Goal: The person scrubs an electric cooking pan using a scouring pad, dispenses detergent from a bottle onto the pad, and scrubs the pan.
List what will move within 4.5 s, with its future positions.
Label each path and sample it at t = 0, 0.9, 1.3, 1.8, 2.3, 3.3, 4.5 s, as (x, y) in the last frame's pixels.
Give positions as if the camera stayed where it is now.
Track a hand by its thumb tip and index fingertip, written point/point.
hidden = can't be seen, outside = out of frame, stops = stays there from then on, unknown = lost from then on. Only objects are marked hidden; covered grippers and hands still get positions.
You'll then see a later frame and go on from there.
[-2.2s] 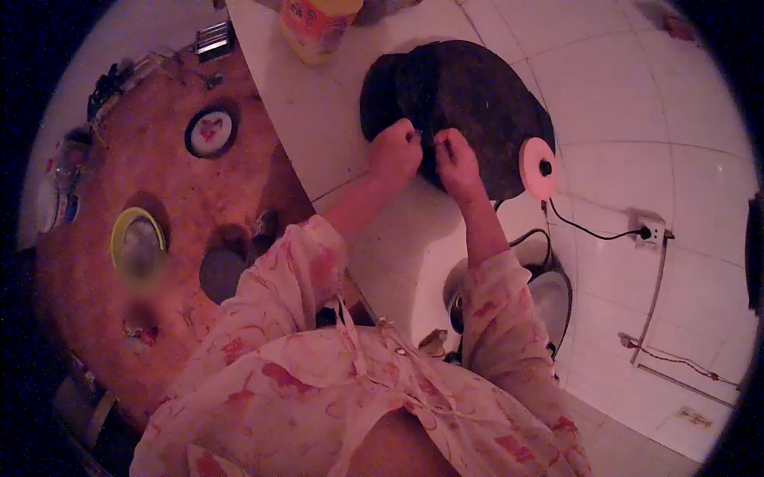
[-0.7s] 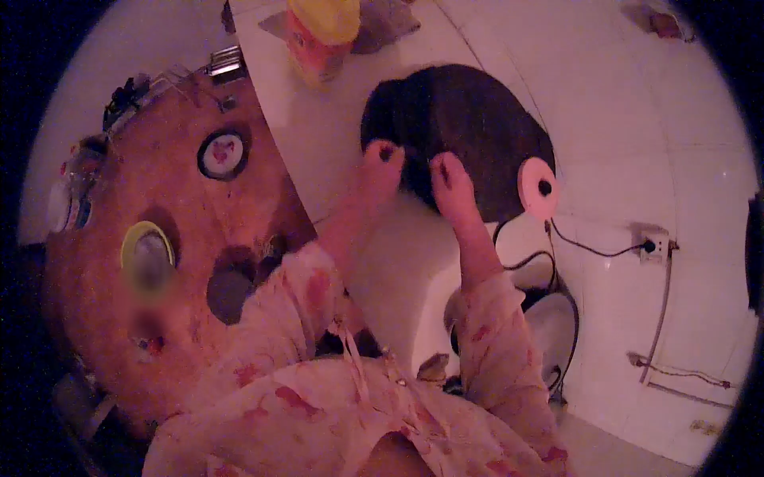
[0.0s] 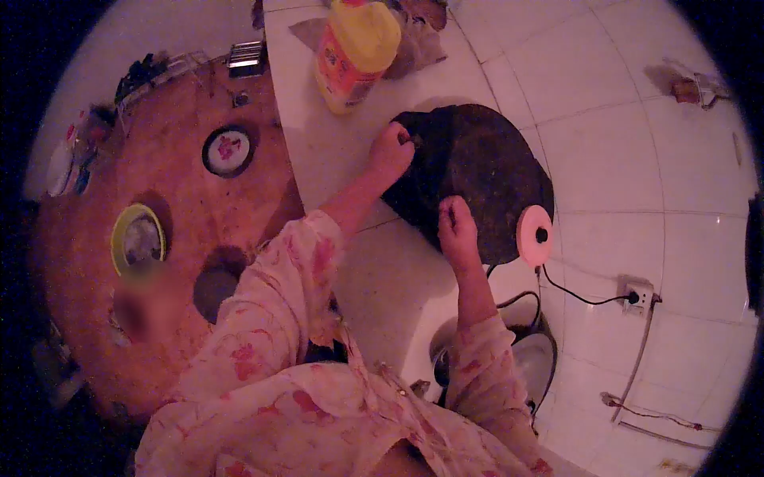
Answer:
dark scouring pad: (408, 140) (417, 126) (417, 131) (424, 118) (434, 111) (390, 197) hidden
left hand: (411, 145)/(404, 139) (418, 128)/(413, 126) (420, 132)/(414, 130) (423, 124)/(420, 122) (433, 117)/(430, 117) (398, 199)/(397, 192) (427, 213)/(428, 210)
right hand: (445, 210)/(444, 209) (439, 211)/(440, 208) (442, 207)/(444, 208) (442, 209)/(445, 209) (440, 208)/(442, 207) (395, 252)/(396, 249) (467, 240)/(475, 242)

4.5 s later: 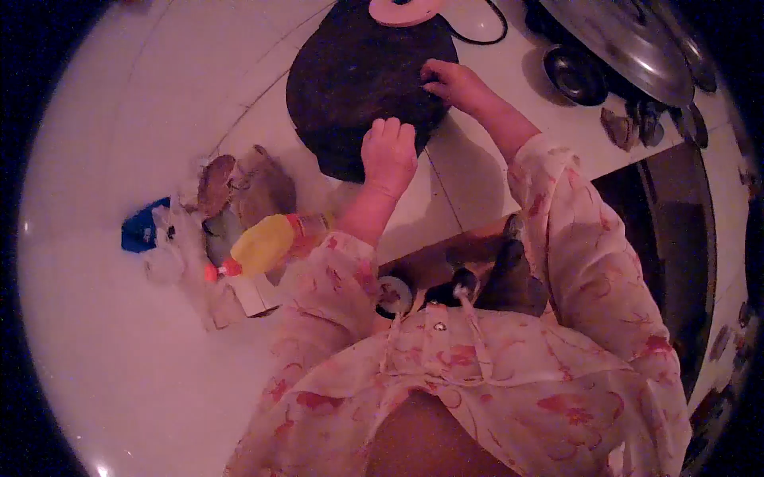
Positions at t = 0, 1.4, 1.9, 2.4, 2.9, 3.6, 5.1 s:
dark scouring pad: hidden (407, 130) (385, 144) (382, 145) (389, 139) (389, 144) (365, 147)
left hand: (408, 136)/(405, 137) (395, 138)/(396, 138) (381, 149)/(380, 148) (377, 149)/(377, 148) (381, 150)/(381, 147) (382, 149)/(381, 150) (359, 154)/(359, 150)

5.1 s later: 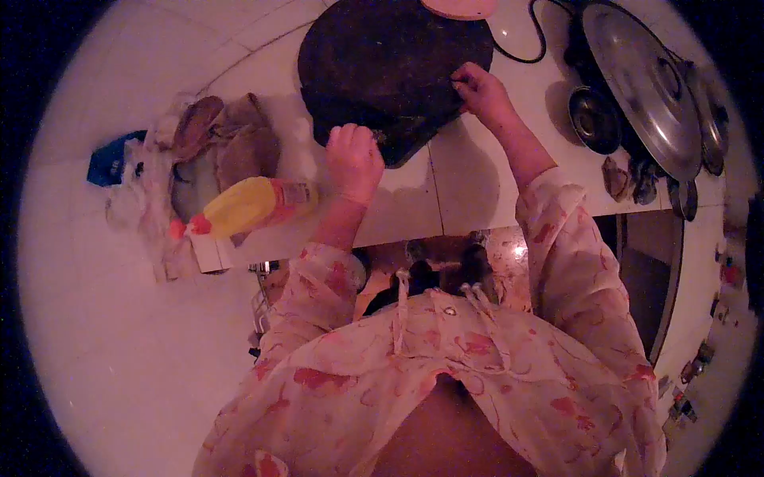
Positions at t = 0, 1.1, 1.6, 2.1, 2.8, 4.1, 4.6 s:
dark scouring pad: (378, 137) (371, 142) (375, 160) (378, 180) hidden (328, 160) (315, 157)
left hand: (369, 142)/(371, 139) (367, 144)/(365, 140) (381, 153)/(371, 157) (379, 181)/(374, 184) (334, 165)/(333, 167) (330, 166)/(326, 165) (320, 161)/(320, 160)
right hand: (454, 86)/(455, 81) (458, 87)/(459, 81) (464, 95)/(464, 90) (384, 160)/(397, 145) (378, 157)/(388, 142) (381, 152)/(393, 138) (385, 153)/(390, 137)

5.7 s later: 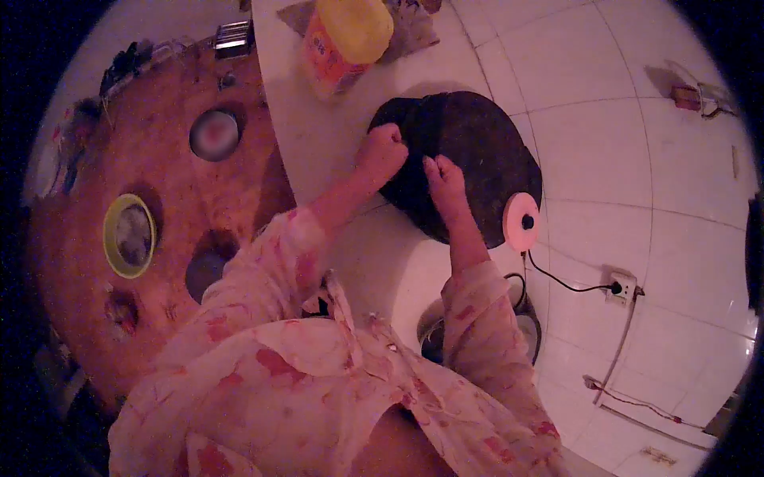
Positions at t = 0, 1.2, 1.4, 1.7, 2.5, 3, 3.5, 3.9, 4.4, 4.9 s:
dark scouring pad: (402, 140) (401, 183) (395, 151) (415, 207) (416, 187) (425, 194) (430, 168) (417, 163) (423, 192) (428, 213)
left hand: (397, 147)/(397, 144) (398, 187)/(394, 185) (394, 162)/(389, 160) (414, 210)/(410, 207) (415, 185)/(410, 187) (424, 201)/(421, 198) (427, 169)/(422, 169) (413, 164)/(409, 163) (415, 198)/(414, 198) (420, 220)/(422, 218)
right hand: (423, 162)/(433, 172) (418, 163)/(420, 169) (420, 163)/(422, 173) (426, 161)/(428, 175) (458, 203)/(450, 200) (451, 202)/(447, 198) (450, 206)/(447, 198) (447, 209)/(445, 202) stops

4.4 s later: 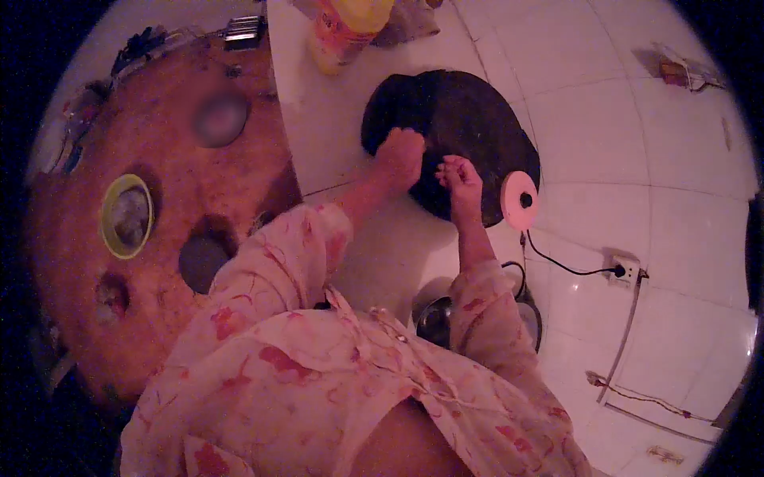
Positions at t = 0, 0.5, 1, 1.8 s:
dark scouring pad: (423, 142) (426, 165) (425, 162) (428, 111)
left hand: (415, 148)/(414, 147) (419, 172)/(421, 170) (419, 169)/(417, 167) (424, 109)/(419, 110)

